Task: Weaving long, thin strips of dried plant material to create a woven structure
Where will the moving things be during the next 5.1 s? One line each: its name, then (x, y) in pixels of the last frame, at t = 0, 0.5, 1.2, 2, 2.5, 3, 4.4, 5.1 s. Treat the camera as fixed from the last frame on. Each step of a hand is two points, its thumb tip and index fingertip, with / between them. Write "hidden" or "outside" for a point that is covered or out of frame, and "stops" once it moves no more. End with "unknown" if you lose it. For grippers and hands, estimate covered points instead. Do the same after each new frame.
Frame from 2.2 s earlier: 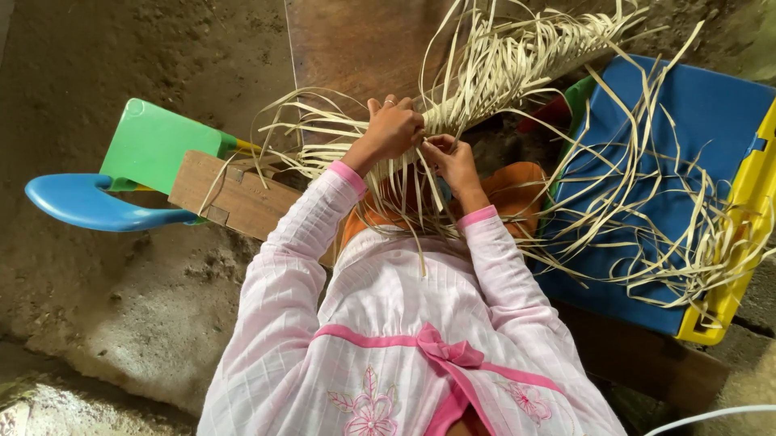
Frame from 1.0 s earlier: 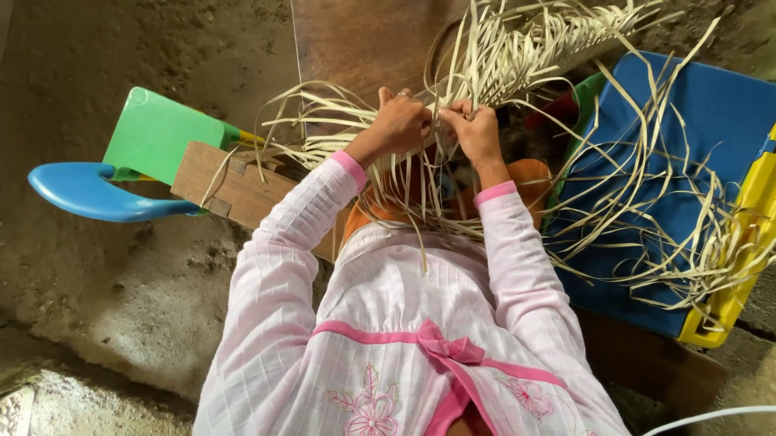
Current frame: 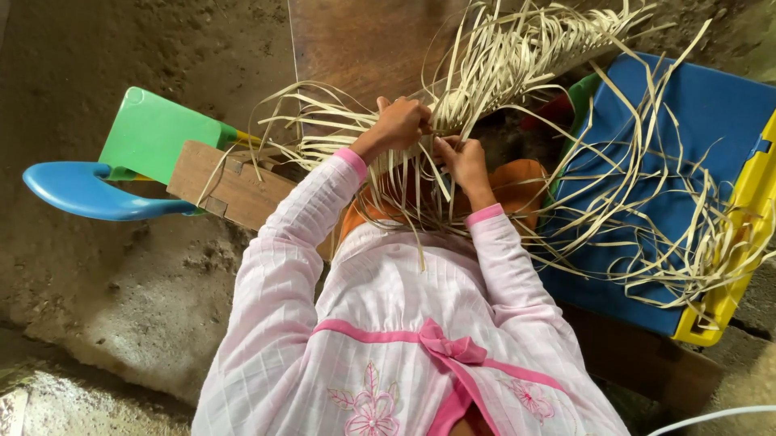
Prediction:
left hand: (422, 130)/(423, 135) (426, 133)/(422, 139) (427, 131)/(423, 136) (432, 132)/(427, 138) (427, 132)/(428, 140) (426, 130)/(426, 138) (438, 136)/(431, 137) (432, 132)/(428, 134)
right hand: (435, 140)/(433, 143) (446, 130)/(441, 132) (439, 125)/(441, 124) (435, 147)/(439, 142) (450, 133)/(447, 131) (437, 141)/(434, 142) (438, 148)/(441, 147) (440, 140)/(438, 143)

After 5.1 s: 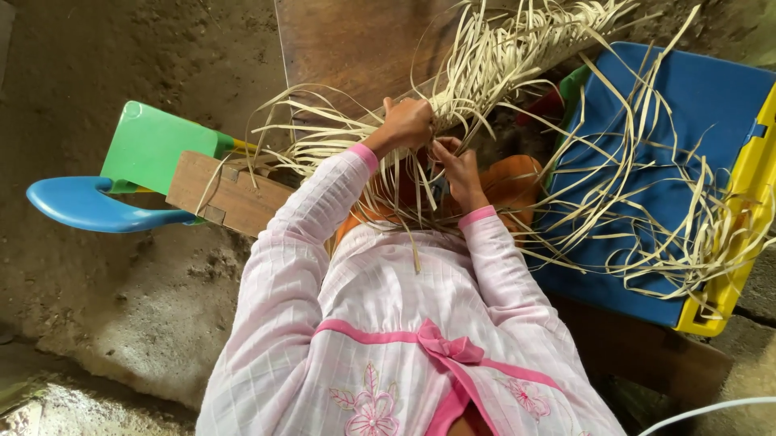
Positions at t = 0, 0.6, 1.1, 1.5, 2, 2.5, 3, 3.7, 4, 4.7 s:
left hand: (427, 133)/(423, 134) (429, 136)/(424, 137) (432, 134)/(423, 135) (432, 133)/(424, 135) (435, 128)/(429, 135) (433, 131)/(428, 136) (432, 122)/(430, 136) (492, 99)/(486, 102) (500, 76)/(491, 79) (485, 55)/(494, 35)
right hand: (435, 140)/(433, 143) (452, 118)/(457, 119) (439, 129)/(442, 123) (441, 121)/(444, 118) (427, 162)/(429, 158) (485, 131)/(499, 124) (670, 146)/(674, 150) (553, 146)/(663, 105) (485, 136)/(495, 119) (509, 140)/(502, 158)

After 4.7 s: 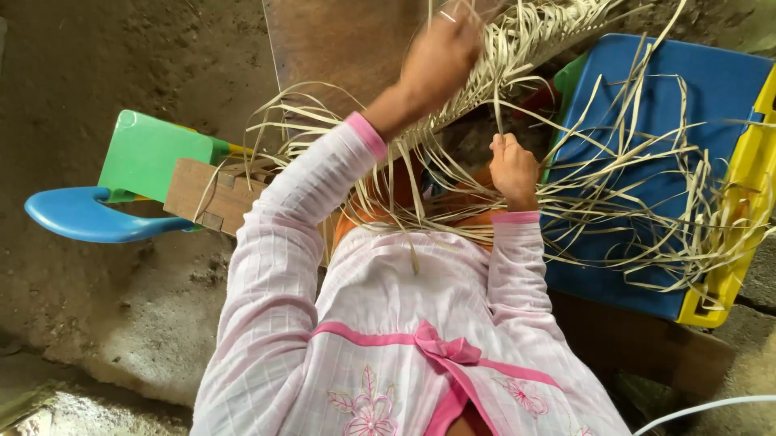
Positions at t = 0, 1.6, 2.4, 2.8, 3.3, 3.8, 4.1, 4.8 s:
left hand: (468, 54)/(475, 34) (449, 35)/outside (431, 96)/(418, 111) (429, 107)/(425, 105) (446, 117)/(437, 125) (448, 102)/(418, 105) (333, 139)/(292, 117) (447, 130)/(443, 124)
right hand: (498, 138)/(493, 155) (458, 135)/(457, 134) (430, 153)/(428, 139) (430, 147)/(429, 138) (436, 139)/(437, 126) (438, 138)/(436, 134) (438, 139)/(435, 132) (439, 139)/(447, 118)

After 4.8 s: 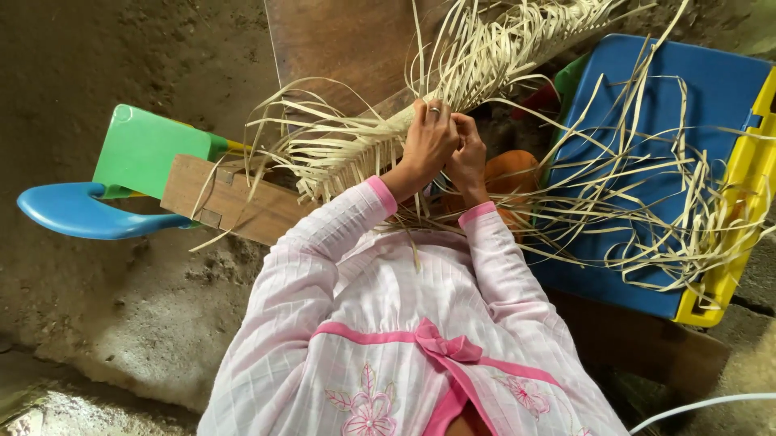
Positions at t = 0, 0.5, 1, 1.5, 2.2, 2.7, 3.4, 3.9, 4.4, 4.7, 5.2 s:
left hand: (447, 125)/(442, 120) (440, 134)/(435, 126) (403, 145)/(404, 144) (299, 155)/(306, 151) (379, 115)/(352, 120) (438, 122)/(426, 118) (488, 94)/(485, 95) (419, 117)/(405, 116) (406, 125)/(401, 127) (400, 119)/(398, 126) (394, 122)/(395, 125)
right hand: (438, 135)/(446, 114) (433, 136)/(438, 123) (437, 128)/(436, 131) (435, 131)/(435, 136) (440, 136)/(440, 124) (440, 133)/(442, 123) (424, 129)/(440, 126) (421, 125)/(431, 121) (418, 117)/(415, 117) (408, 112)/(414, 110) (410, 123)/(412, 122)

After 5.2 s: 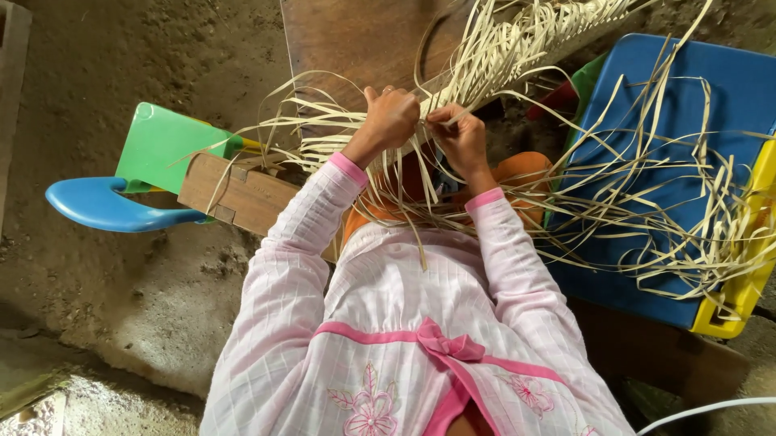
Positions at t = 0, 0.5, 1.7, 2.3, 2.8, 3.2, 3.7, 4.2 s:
left hand: (407, 121)/(409, 125) (419, 124)/(416, 130) (424, 129)/(421, 133) (422, 129)/(421, 137) (428, 127)/(427, 133) (421, 130)/(424, 132) (423, 133)/(426, 136) (427, 132)/(423, 135)
right hand: (424, 123)/(426, 121) (422, 136)/(420, 134) (463, 92)/(462, 100) (436, 115)/(439, 115) (428, 145)/(427, 140) (448, 124)/(451, 118) (430, 141)/(429, 139) (469, 95)/(470, 98)

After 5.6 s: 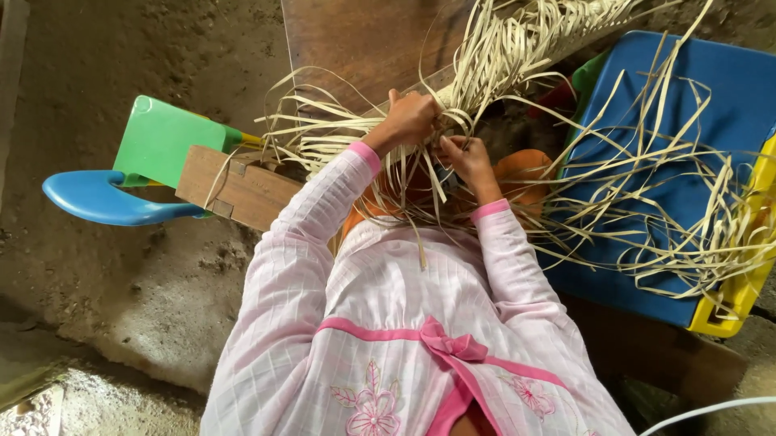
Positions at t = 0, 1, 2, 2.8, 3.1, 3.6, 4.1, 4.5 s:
left hand: (429, 130)/(431, 132) (435, 128)/(430, 132) (445, 127)/(435, 127) (441, 123)/(432, 126) (437, 125)/(435, 127) (438, 126)/(432, 128) (440, 121)/(435, 125) (444, 122)/(439, 123)
right hand: (440, 138)/(437, 141) (446, 117)/(448, 115) (440, 140)/(447, 134) (449, 128)/(447, 134) (474, 96)/(479, 98) (450, 112)/(455, 110) (454, 131)/(460, 128) (444, 138)/(450, 135)

